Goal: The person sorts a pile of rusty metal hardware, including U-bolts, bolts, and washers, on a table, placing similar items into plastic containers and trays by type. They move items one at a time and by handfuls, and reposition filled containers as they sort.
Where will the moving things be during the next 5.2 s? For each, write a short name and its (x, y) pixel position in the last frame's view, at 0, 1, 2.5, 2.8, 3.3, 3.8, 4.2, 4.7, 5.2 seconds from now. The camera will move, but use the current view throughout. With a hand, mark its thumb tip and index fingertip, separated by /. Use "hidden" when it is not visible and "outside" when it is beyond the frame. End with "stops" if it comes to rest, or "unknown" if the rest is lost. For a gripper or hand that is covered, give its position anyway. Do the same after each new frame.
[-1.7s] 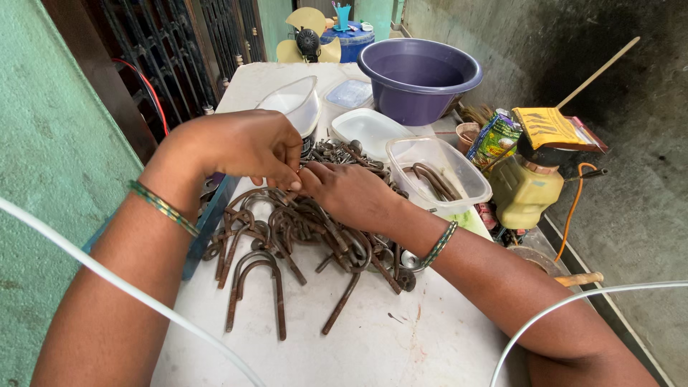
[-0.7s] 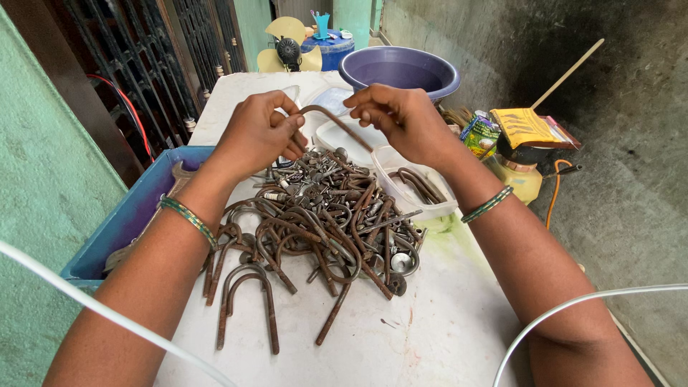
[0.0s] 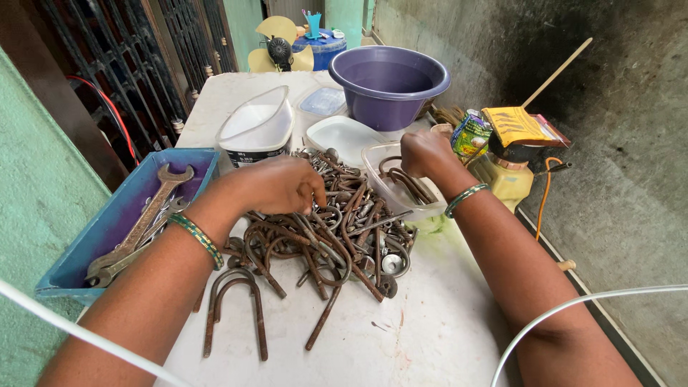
grey J-hook bolt: hidden hidden (313, 198) (306, 149) (382, 159) hidden hidden hidden hidden
grey J-hook bolt: hidden hidden hidden hidden (301, 233) (302, 220) (300, 188) (368, 117) (392, 166)
rusty J-hook bolt: hidden hidden hidden hidden hidden hidden (315, 198) (306, 144) (318, 155)
left hand: (305, 209)/(323, 205) (303, 142)/(308, 140) (287, 189)/(294, 187) (290, 142)/(295, 140) (280, 222)/(288, 212) (281, 225)/(287, 212) (282, 187)/(292, 172) (282, 141)/(290, 129) (293, 149)/(303, 141)
right hand: (414, 159)/(415, 154) (331, 176)/(335, 159) (364, 143)/(365, 139) (312, 176)/(318, 165) (411, 167)/(413, 157) (359, 150)/(372, 148) (310, 194)/(313, 195) (392, 133)/(393, 129) (415, 182)/(426, 176)

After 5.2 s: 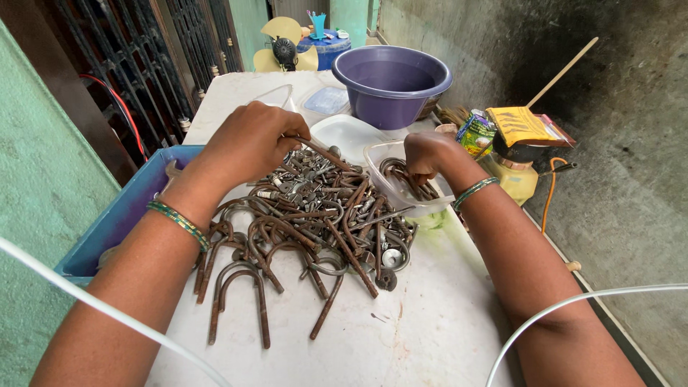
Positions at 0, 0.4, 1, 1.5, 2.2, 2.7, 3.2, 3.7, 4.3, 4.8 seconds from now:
rusty J-hook bolt: (320, 152) (322, 156) (373, 122) (394, 162) hidden hidden hidden hidden hidden hidden
rusty J-hook bolt: hidden hidden hidden hidden (274, 217) (298, 192) (346, 125) (401, 162) hidden hidden
rusty J-hook bolt: hidden hidden hidden hidden hidden hidden hidden (284, 210) (327, 158) (396, 144)
left hand: (296, 145)/(305, 138) (305, 155)/(311, 148) (269, 223)/(273, 210) (268, 228)/(269, 214) (274, 199)/(279, 189) (285, 185)/(290, 178) (270, 224)/(260, 218) (262, 211)/(259, 209) (315, 164)/(308, 158) (274, 224)/(258, 209)
right hand: (416, 179)/(427, 173) (341, 163)/(340, 158) (400, 141)/(401, 137) (424, 171)/(424, 168) (332, 173)/(333, 168) (309, 199)/(310, 193) (369, 142)/(369, 142) (438, 169)/(434, 164) (335, 168)/(333, 155) (419, 149)/(418, 148)

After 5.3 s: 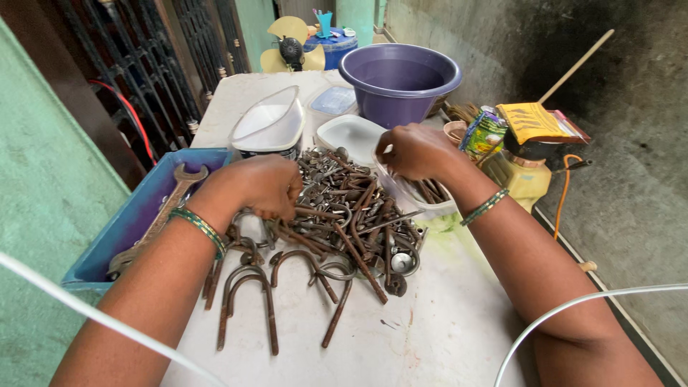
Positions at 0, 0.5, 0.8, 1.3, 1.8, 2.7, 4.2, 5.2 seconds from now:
rusty J-hook bolt: hidden (324, 155) (393, 129) hidden hidden hidden hidden hidden
rusty J-hook bolt: hidden hidden hidden hidden (322, 184) (396, 136) hidden hidden
left hand: (285, 219)/(280, 212) (314, 157)/(312, 149) (288, 217)/(292, 198) (289, 216)/(291, 205) (296, 184)/(301, 179) (310, 232)/(314, 223) (299, 218)/(310, 209) (264, 229)/(274, 223)
right hand: (386, 161)/(380, 155) (337, 170)/(339, 163) (415, 147)/(416, 136) (402, 156)/(408, 153) (339, 191)/(341, 180) (429, 148)/(426, 145) (403, 124)/(407, 125) (339, 242)/(329, 222)

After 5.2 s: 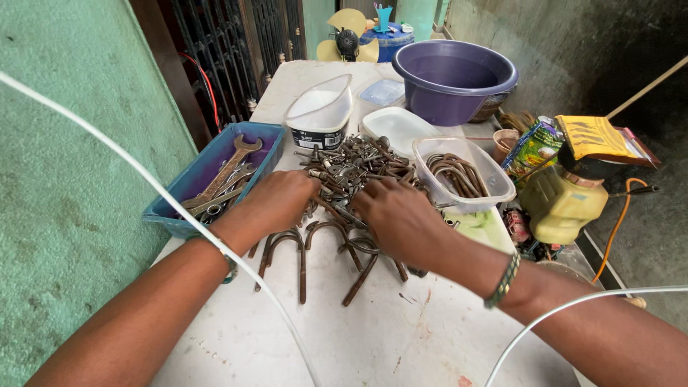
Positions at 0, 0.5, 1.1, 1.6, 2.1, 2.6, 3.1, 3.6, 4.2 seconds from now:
rusty J-hook bolt: (328, 225) hidden hidden hidden (383, 114) (440, 128) hidden hidden hidden
rusty J-hook bolt: (290, 236) (290, 236) (290, 236) (290, 236) (290, 236) (290, 236) (301, 239) (324, 213) (436, 125)
left hand: (299, 198)/(308, 195) (317, 232)/(307, 219) (310, 197)/(300, 198) (303, 187)/(294, 187) (290, 189)/(284, 191) (280, 251)/(271, 233) (288, 237)/(274, 231) (313, 201)/(303, 202) (270, 226)/(265, 211)
right hand: (362, 218)/(356, 199) (360, 263)/(354, 243) (360, 253)/(361, 240) (339, 209)/(335, 176) (415, 139)/(409, 136) (468, 168)/(474, 159) (472, 159)/(468, 153) (333, 214)/(337, 199) (448, 141)/(450, 131)

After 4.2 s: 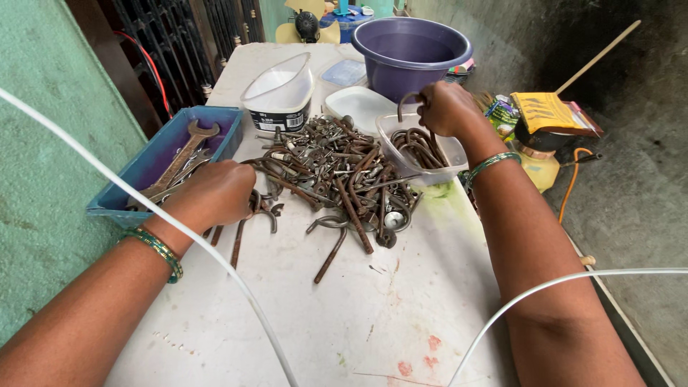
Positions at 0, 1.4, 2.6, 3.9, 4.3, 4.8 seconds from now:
rusty J-hook bolt: (245, 218) (340, 93) hidden hidden hidden hidden
left hand: (246, 209)/(239, 194) (256, 188)/(274, 177) (280, 152)/(278, 150) (231, 170)/(238, 162) (231, 159)/(254, 137) (268, 127)/(275, 131)
right hand: (421, 112)/(423, 102) (365, 112)/(362, 108) (329, 168)/(333, 159) (431, 115)/(428, 112) (351, 128)/(345, 129) (306, 153)/(298, 145)

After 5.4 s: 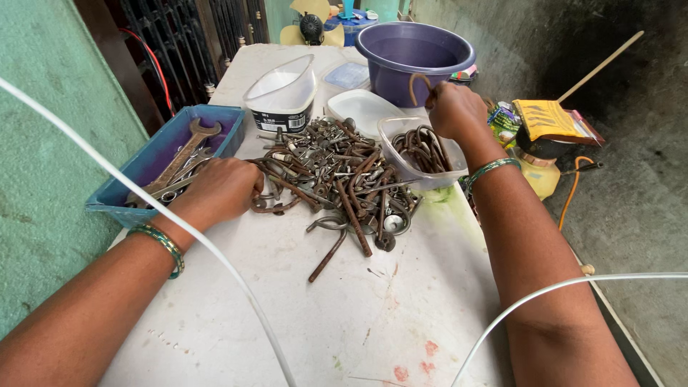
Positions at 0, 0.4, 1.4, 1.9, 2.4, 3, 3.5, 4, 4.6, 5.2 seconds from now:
rusty J-hook bolt: (418, 76) (431, 115) (423, 119) hidden hidden hidden hidden hidden hidden hidden
rusty J-hook bolt: hidden hidden hidden (279, 117) (278, 125) (415, 87) hidden hidden hidden hidden
bent rusty rod: (363, 168) (363, 168) (363, 168) (363, 168) (363, 168) (363, 168) (363, 168) (355, 197) (422, 135) hidden
left hand: (248, 196)/(257, 194) (248, 193)/(265, 193) (250, 176)/(277, 161) (263, 131)/(274, 135) (280, 138)/(287, 138) (259, 189)/(275, 174) (279, 189)/(284, 178) (272, 192)/(281, 179) (288, 191)/(297, 178) (260, 180)/(272, 157)
right hand: (437, 107)/(434, 103) (464, 134)/(461, 129) (446, 126)/(439, 119) (311, 151)/(315, 145) (311, 156)/(312, 149) (429, 112)/(439, 107) (383, 152)/(385, 148) (360, 185)/(350, 186) (432, 116)/(432, 108) (372, 133)/(381, 130)

